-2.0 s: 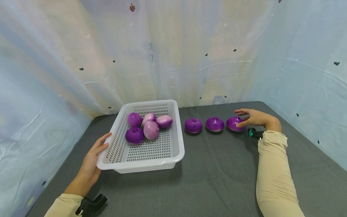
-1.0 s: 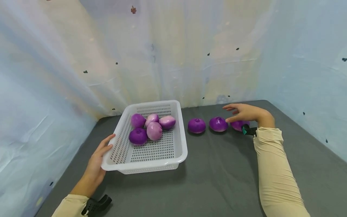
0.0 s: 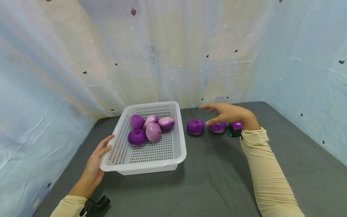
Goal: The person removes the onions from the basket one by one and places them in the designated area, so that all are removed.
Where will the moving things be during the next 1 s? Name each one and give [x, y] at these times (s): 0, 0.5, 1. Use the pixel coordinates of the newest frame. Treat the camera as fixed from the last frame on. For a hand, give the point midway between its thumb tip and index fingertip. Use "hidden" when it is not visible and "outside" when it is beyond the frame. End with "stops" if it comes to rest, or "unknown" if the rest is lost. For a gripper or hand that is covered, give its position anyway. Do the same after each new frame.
right hand: [201, 117] [183, 122] [161, 125]

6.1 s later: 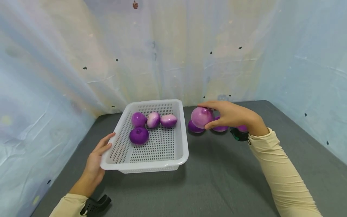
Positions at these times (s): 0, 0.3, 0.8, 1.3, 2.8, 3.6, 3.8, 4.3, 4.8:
pale pinkish-purple onion: [202, 118] [210, 114] [225, 112] [238, 111] [256, 115] [257, 120] stops
right hand: [200, 118] [207, 114] [222, 111] [235, 110] [253, 114] [254, 118] [254, 120] [254, 119] [234, 105]

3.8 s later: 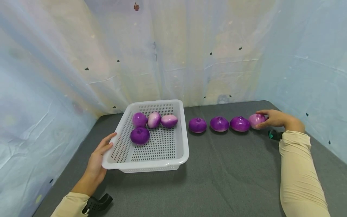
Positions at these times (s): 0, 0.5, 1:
right hand: [254, 120] [254, 119] [234, 105]

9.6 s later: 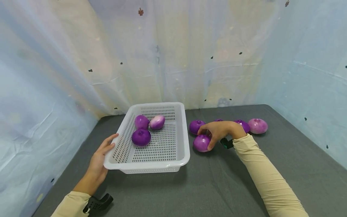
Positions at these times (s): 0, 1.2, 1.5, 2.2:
right hand: [201, 143] [196, 134] [185, 131] [167, 127]

